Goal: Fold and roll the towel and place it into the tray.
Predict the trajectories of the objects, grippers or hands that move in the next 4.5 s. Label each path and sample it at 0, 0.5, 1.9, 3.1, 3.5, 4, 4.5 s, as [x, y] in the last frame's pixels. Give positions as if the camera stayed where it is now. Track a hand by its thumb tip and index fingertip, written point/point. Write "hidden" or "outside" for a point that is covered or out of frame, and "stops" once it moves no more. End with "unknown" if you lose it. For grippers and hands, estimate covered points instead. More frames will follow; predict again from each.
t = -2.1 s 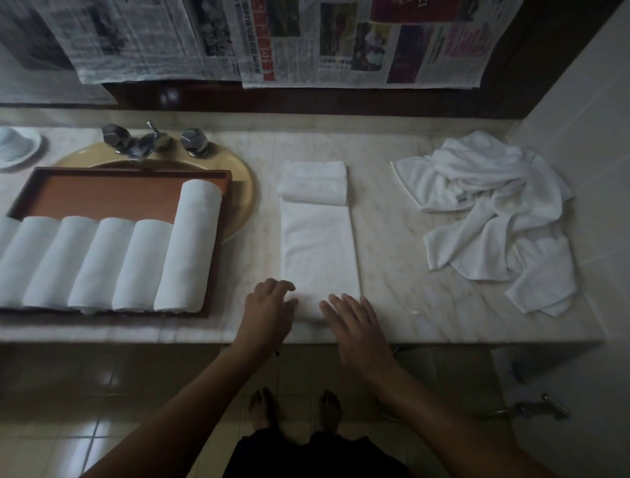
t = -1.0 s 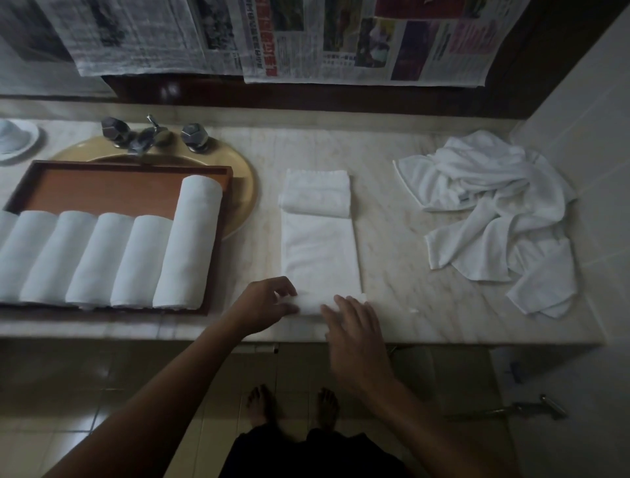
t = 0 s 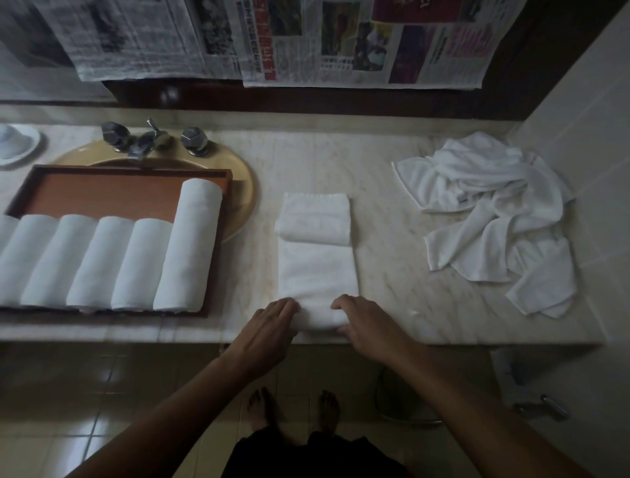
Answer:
left hand: [295, 331]/[299, 312] [296, 307]/[294, 290] [305, 309]/[304, 280] [311, 318]/[307, 310] [308, 317]/[306, 310] stops
right hand: [340, 326]/[335, 304] [337, 329]/[327, 297] [330, 305]/[323, 282] [287, 242]/[287, 222] [305, 217]/[313, 197] [346, 254]/[335, 245] [348, 336]/[334, 307]

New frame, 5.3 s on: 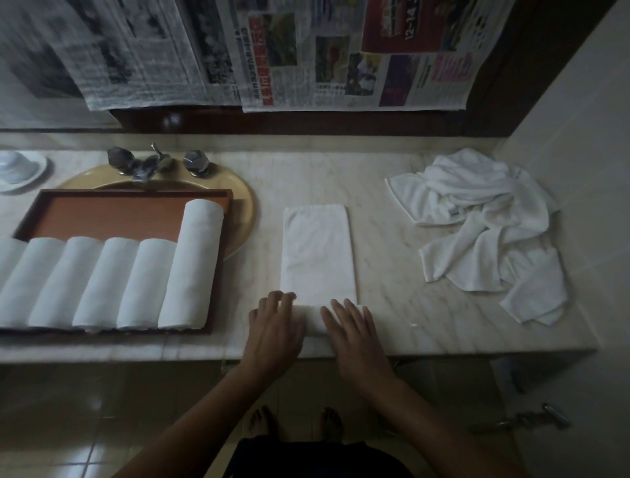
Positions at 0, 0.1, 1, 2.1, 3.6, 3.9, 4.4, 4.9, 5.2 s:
white hand towel, folded and rolled: [318, 273] [317, 271] [315, 278] [320, 307] [312, 293] [309, 306] [304, 301] [307, 310] [311, 297]
left hand: [303, 317]/[294, 297] [309, 342]/[306, 306] [299, 316]/[296, 303] [301, 350]/[302, 320] [296, 304]/[287, 285] [303, 331]/[300, 303] [305, 306]/[289, 288] [301, 289]/[296, 292] [288, 281]/[280, 281]
right hand: [343, 345]/[328, 308] [343, 343]/[327, 304] [335, 323]/[330, 300] [333, 347]/[333, 316] [329, 342]/[311, 293] [322, 329]/[313, 292] [332, 336]/[311, 284] [320, 322]/[299, 285] [340, 276]/[351, 272]

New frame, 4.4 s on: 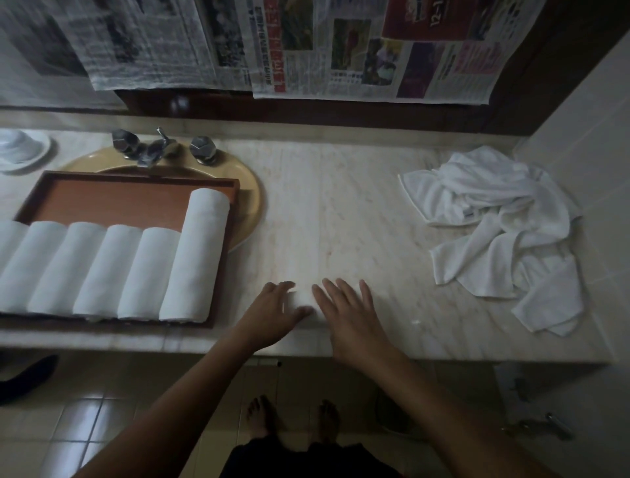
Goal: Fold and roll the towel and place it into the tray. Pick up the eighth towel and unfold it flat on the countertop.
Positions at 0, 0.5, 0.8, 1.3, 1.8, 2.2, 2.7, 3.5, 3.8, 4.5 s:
white hand towel, folded and rolled: [310, 301] [313, 309] [316, 295] [286, 267] [143, 207] [79, 194] [59, 208] [65, 215] [65, 216] [63, 208]
left hand: [310, 305]/[294, 284] [308, 287]/[301, 290] [294, 280]/[286, 279] [254, 256]/[246, 251] [74, 177]/[88, 186] outside/[31, 175] outside/[13, 194] [9, 200]/[10, 194] [8, 203]/[9, 194] [121, 181]/[130, 175]
right hand: [337, 337]/[317, 283] [325, 322]/[305, 283] [350, 277]/[360, 271] [309, 236]/[319, 233] [155, 170]/[170, 176] [81, 159]/[104, 171] [59, 173]/[92, 197] [68, 207]/[85, 196] [75, 215]/[86, 198] [196, 202]/[189, 198]

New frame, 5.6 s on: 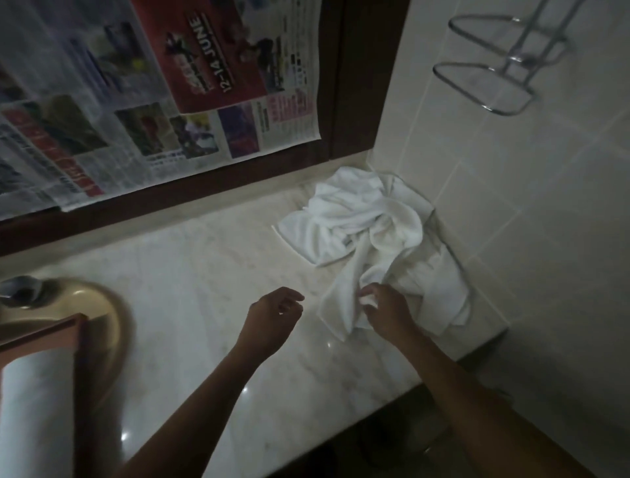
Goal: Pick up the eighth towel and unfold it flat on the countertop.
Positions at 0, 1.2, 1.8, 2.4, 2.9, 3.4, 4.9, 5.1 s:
white hand towel with small label: [372, 258] [285, 395] outside outside outside outside outside outside
left hand: [299, 308]/[304, 302] [243, 397]/[237, 387] outside outside outside outside outside outside
right hand: [364, 309]/[361, 299] [295, 346]/[297, 330] outside/[260, 463] outside [344, 477]/outside outside outside [351, 402]/[353, 391]

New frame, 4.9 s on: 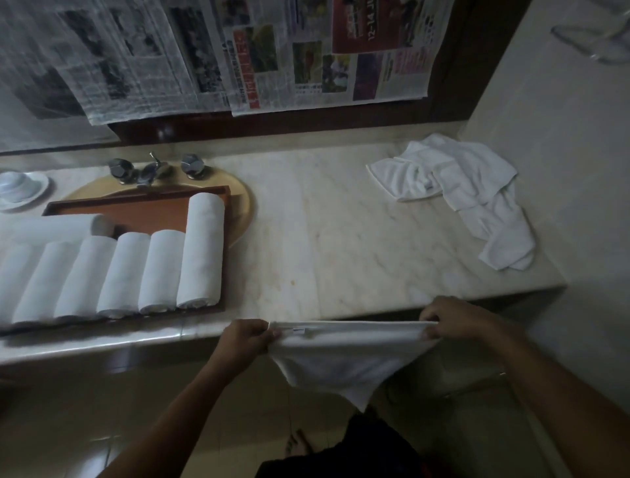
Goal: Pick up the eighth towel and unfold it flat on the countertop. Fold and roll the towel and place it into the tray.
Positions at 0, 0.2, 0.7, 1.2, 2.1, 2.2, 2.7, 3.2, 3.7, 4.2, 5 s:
white hand towel with small label: [349, 357] [347, 325] [340, 235] [325, 222] [324, 217] [324, 219] [326, 234] [327, 237] [328, 240] [327, 236] [331, 228]
left hand: [280, 331]/[265, 350] [279, 284]/[270, 298] [267, 150]/[263, 160] [266, 147]/[262, 151] [302, 181]/[296, 167] [314, 198]/[310, 182] [314, 229]/[309, 213] [310, 265]/[304, 243] [305, 283]/[296, 259] [374, 243]/[369, 230] [397, 225]/[382, 232]
right hand: [425, 339]/[430, 340] [417, 277]/[419, 272] [384, 142]/[390, 142] [362, 138]/[367, 144] [335, 174]/[338, 163] [324, 196]/[324, 182] [332, 229]/[333, 212] [342, 255]/[344, 234] [363, 264]/[365, 245] [367, 179]/[368, 172] [365, 147]/[364, 148]

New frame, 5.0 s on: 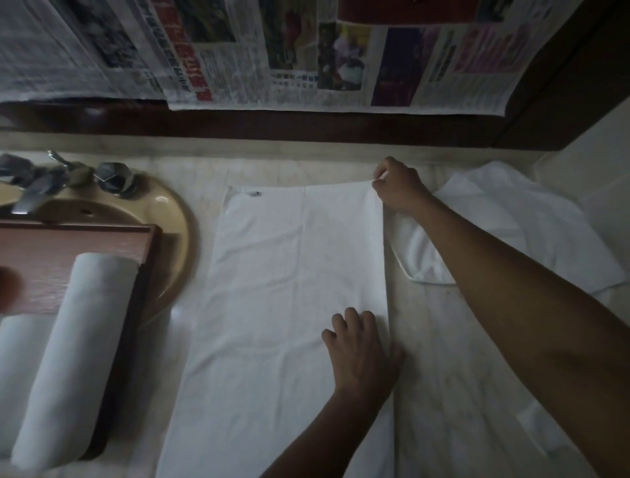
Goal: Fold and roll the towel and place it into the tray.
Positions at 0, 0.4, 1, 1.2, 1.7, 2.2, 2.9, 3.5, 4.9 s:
white hand towel with small label: [293, 325] [283, 321] [261, 320] [258, 322] [253, 317] [254, 311] [262, 312] [259, 323] [249, 325]
left hand: [396, 342]/[371, 342] [362, 328]/[348, 348] [221, 335]/[228, 354] [215, 338]/[216, 352] [206, 334]/[201, 344] [211, 320]/[205, 329] [228, 267]/[219, 273] [224, 322]/[204, 334] [199, 383]/[203, 374]
right hand: [379, 179]/[377, 179] [375, 172]/[365, 165] [236, 182]/[244, 184] [237, 196]/[246, 198] [239, 185]/[250, 188] [275, 176]/[287, 175] [236, 233]/[233, 211] [235, 245]/[230, 221] [236, 278]/[235, 246]

